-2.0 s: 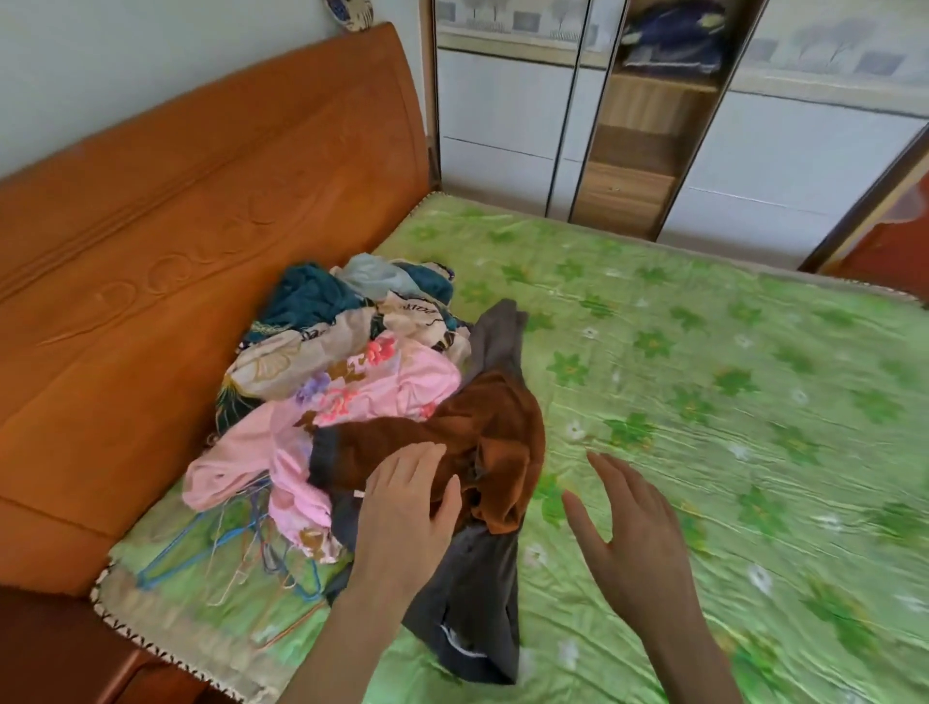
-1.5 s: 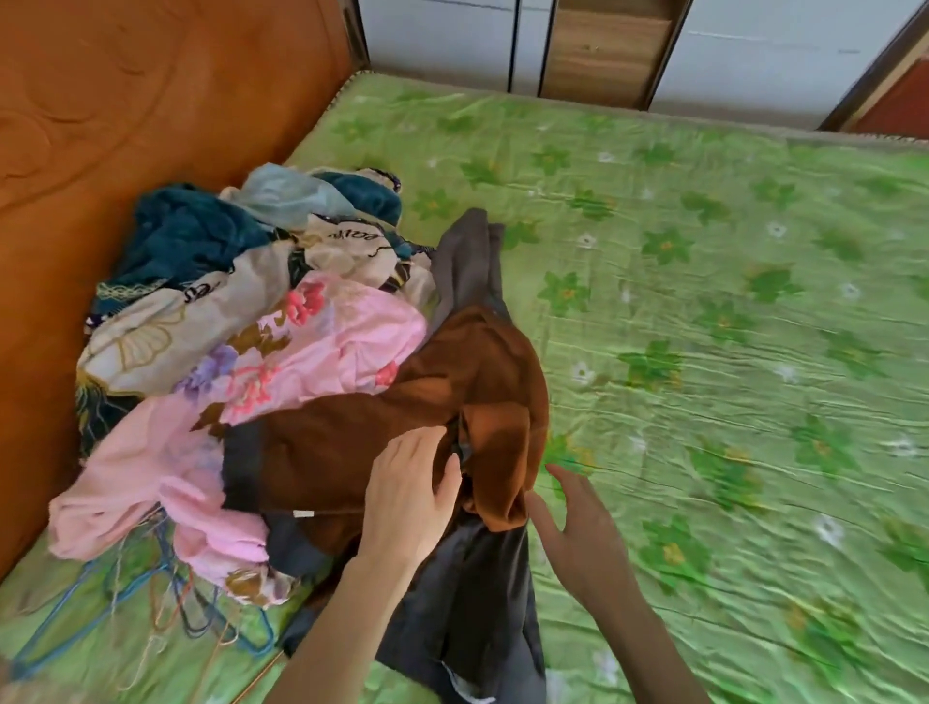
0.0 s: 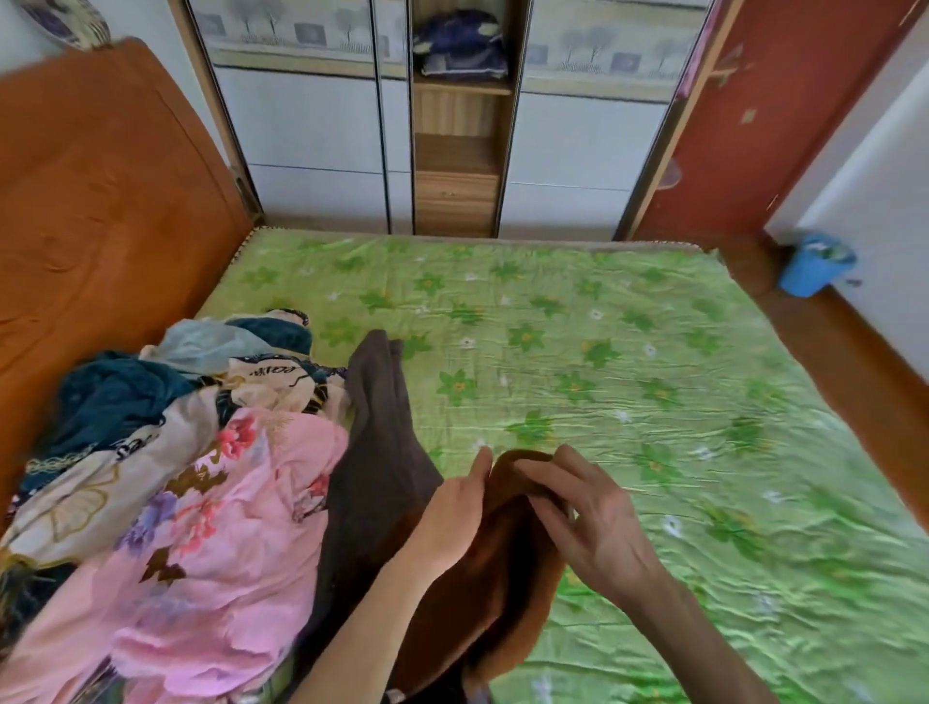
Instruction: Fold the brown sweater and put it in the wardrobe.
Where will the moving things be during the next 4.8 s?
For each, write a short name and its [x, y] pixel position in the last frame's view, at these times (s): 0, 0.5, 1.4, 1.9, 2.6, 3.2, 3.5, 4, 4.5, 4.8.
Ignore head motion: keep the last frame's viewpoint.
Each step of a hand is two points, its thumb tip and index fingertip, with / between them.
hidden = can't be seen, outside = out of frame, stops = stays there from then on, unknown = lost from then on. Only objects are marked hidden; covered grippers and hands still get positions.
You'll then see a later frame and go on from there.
brown sweater with gray trim: [479, 581] [543, 640] [645, 549] [755, 526] [905, 555] [826, 567] [887, 565] outside outside outside
left hand: [489, 454]/[507, 496] [637, 533]/[627, 547] [766, 376]/[781, 385] [579, 346]/[646, 337] [769, 341]/[791, 353] [706, 436]/[653, 385] [698, 400]/[694, 392] [818, 179]/[808, 183] [875, 470]/[812, 480] [832, 394]/[796, 403]
right hand: [537, 490]/[515, 461] [622, 594]/[599, 548] [648, 493]/[637, 489] [876, 392]/[869, 397] outside outside outside outside outside outside

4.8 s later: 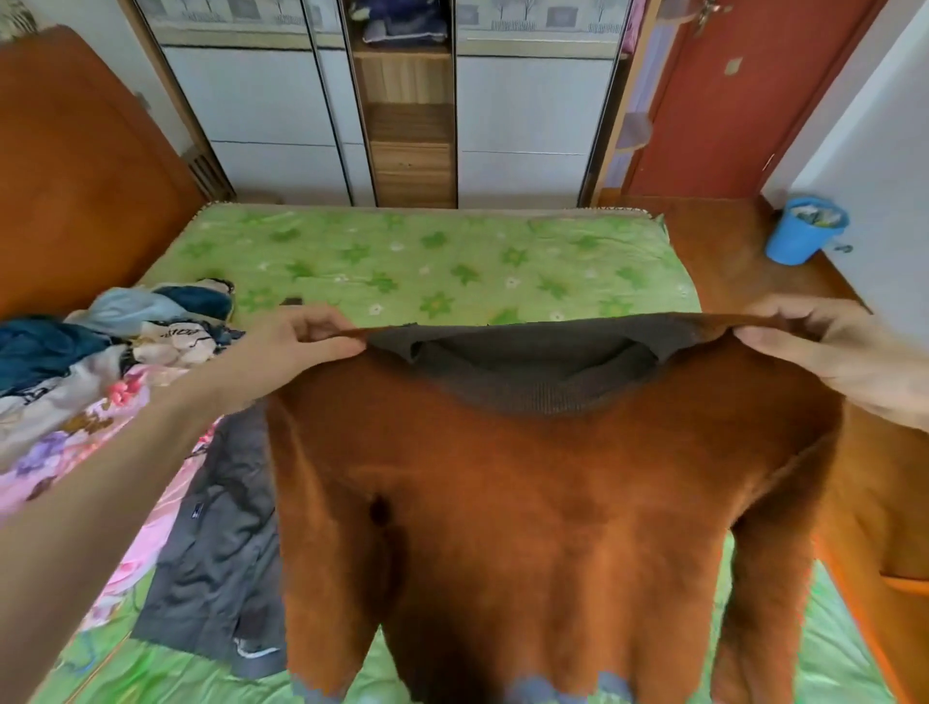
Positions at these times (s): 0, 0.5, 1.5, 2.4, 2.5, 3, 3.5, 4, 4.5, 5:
brown sweater with gray trim: [552, 530] [499, 546] [501, 525] [501, 525] [501, 525] [504, 519] [518, 506] [521, 500] [535, 498] [562, 483]
left hand: [370, 337]/[364, 347] [428, 402]/[417, 425] [473, 431]/[463, 406] [566, 469]/[560, 443] [577, 472]/[573, 446] [599, 467]/[583, 451] [624, 466]/[612, 437] [624, 466]/[610, 438] [673, 501]/[679, 476] [674, 467]/[674, 456]
right hand: [744, 331]/[722, 334] [581, 407]/[586, 419] [524, 427]/[529, 407] [599, 461]/[606, 453] [601, 476]/[611, 466] [652, 460]/[657, 467] [687, 478]/[682, 488] [722, 510]/[722, 520] [745, 552]/[761, 556] [796, 529]/[805, 541]

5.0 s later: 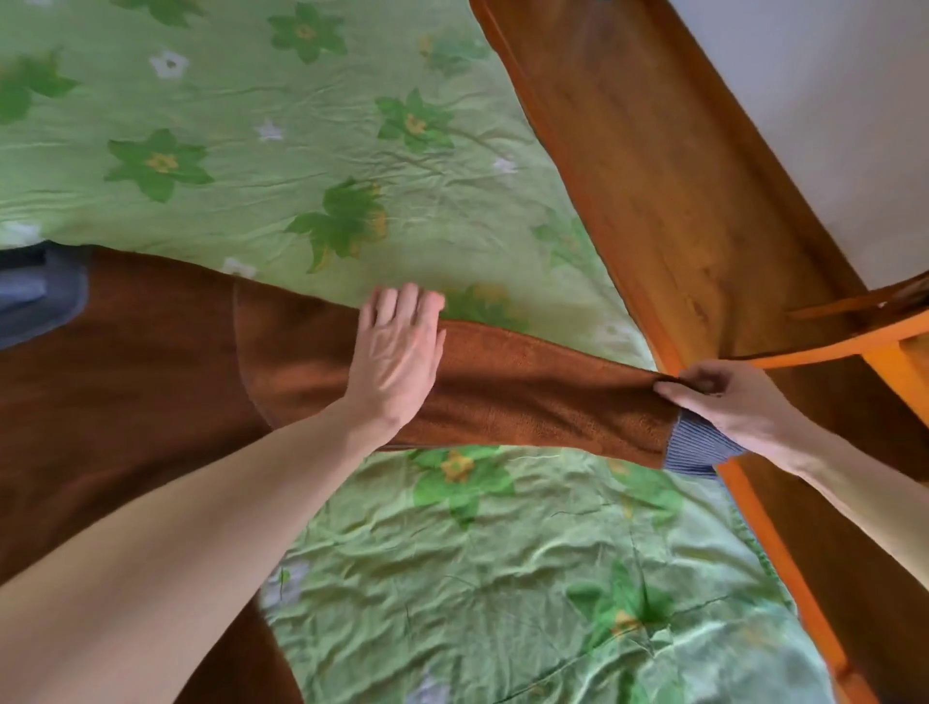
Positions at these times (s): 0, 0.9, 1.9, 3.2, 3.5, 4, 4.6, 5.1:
brown sweater with gray trim: [102, 486] [140, 477] [140, 477] outside outside outside outside outside
left hand: [434, 331]/[430, 310] [489, 429]/[476, 355] outside outside outside outside outside outside
right hand: [655, 385]/[670, 402] [632, 411]/[636, 384] outside/[33, 398] outside outside outside outside outside

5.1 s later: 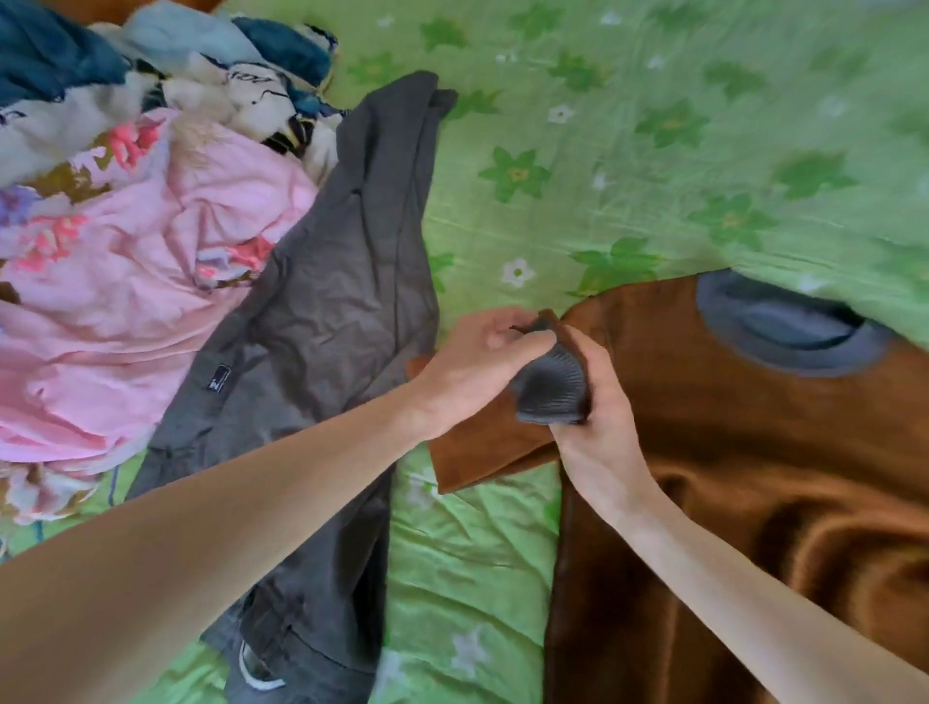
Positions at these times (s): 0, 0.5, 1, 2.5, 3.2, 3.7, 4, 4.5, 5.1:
brown sweater with gray trim: [755, 552] [796, 558] [795, 528] [791, 558] outside [808, 563] [733, 554] [680, 540] [685, 539]
left hand: [544, 336]/[552, 337] [596, 340]/[566, 351] [639, 296]/[603, 300] outside outside outside outside [639, 342]/[636, 356] [581, 347]/[564, 369]
right hand: [528, 402]/[551, 338] outside outside outside outside outside outside outside [927, 488]/outside

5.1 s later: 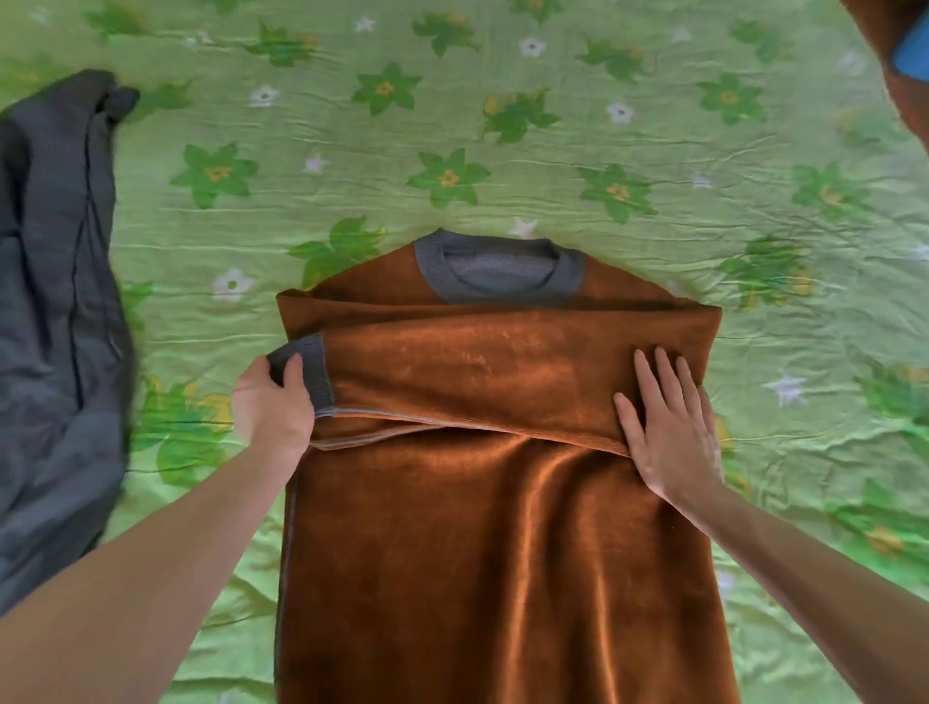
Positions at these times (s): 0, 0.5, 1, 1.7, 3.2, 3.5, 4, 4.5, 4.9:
brown sweater with gray trim: [496, 496] [496, 498] [498, 517] [512, 550] [500, 516] [500, 516] [493, 505] [497, 518] [500, 527]
left hand: [292, 353]/[287, 380] [293, 377]/[280, 396] [325, 491]/[287, 475] outside [337, 395]/[334, 355] [350, 377]/[337, 336] [385, 309]/[381, 262] [348, 354]/[363, 341] [397, 340]/[376, 330]
right hand: [624, 396]/[645, 357] [619, 392]/[642, 349] [666, 555]/[674, 508] outside [615, 434]/[625, 401] [582, 389]/[597, 349] [594, 301]/[602, 252] [645, 376]/[646, 356] [573, 349]/[589, 330]

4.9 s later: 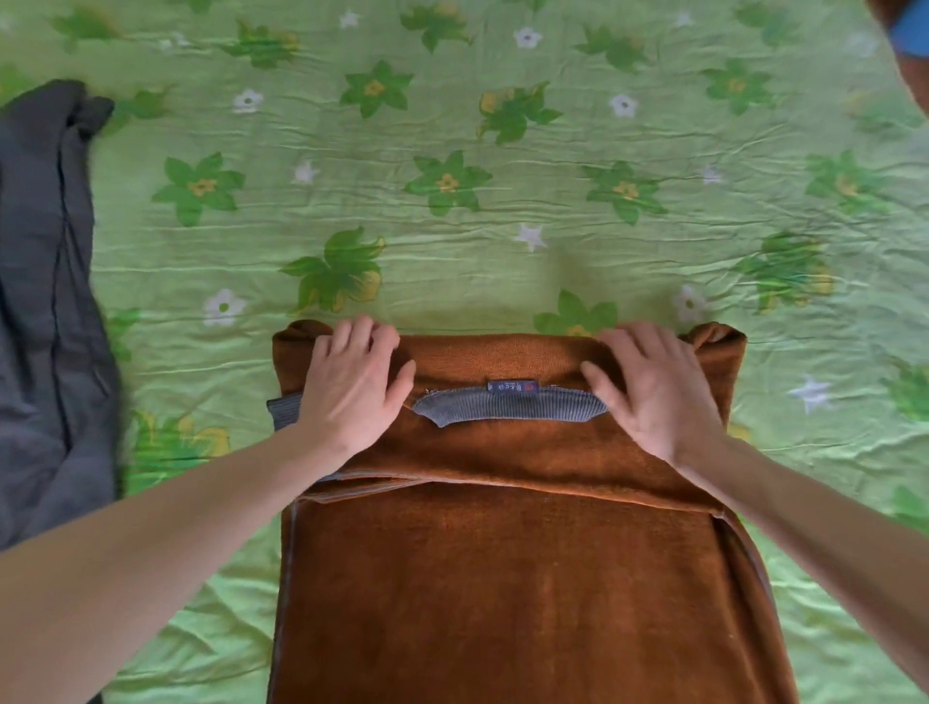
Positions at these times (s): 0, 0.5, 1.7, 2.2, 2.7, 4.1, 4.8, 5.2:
brown sweater with gray trim: [515, 544] [520, 539] [520, 539] [520, 539] [530, 566] [523, 514] [516, 522] [516, 522]
left hand: [403, 362]/[379, 351] [409, 389]/[384, 339] outside outside outside [295, 516]/[290, 520] [378, 594]/[359, 547] outside/[394, 592]
right hand: [590, 366]/[605, 342] [583, 393]/[609, 340] outside outside outside [762, 541]/[765, 546] [702, 608]/[701, 550] [685, 657]/[702, 576]

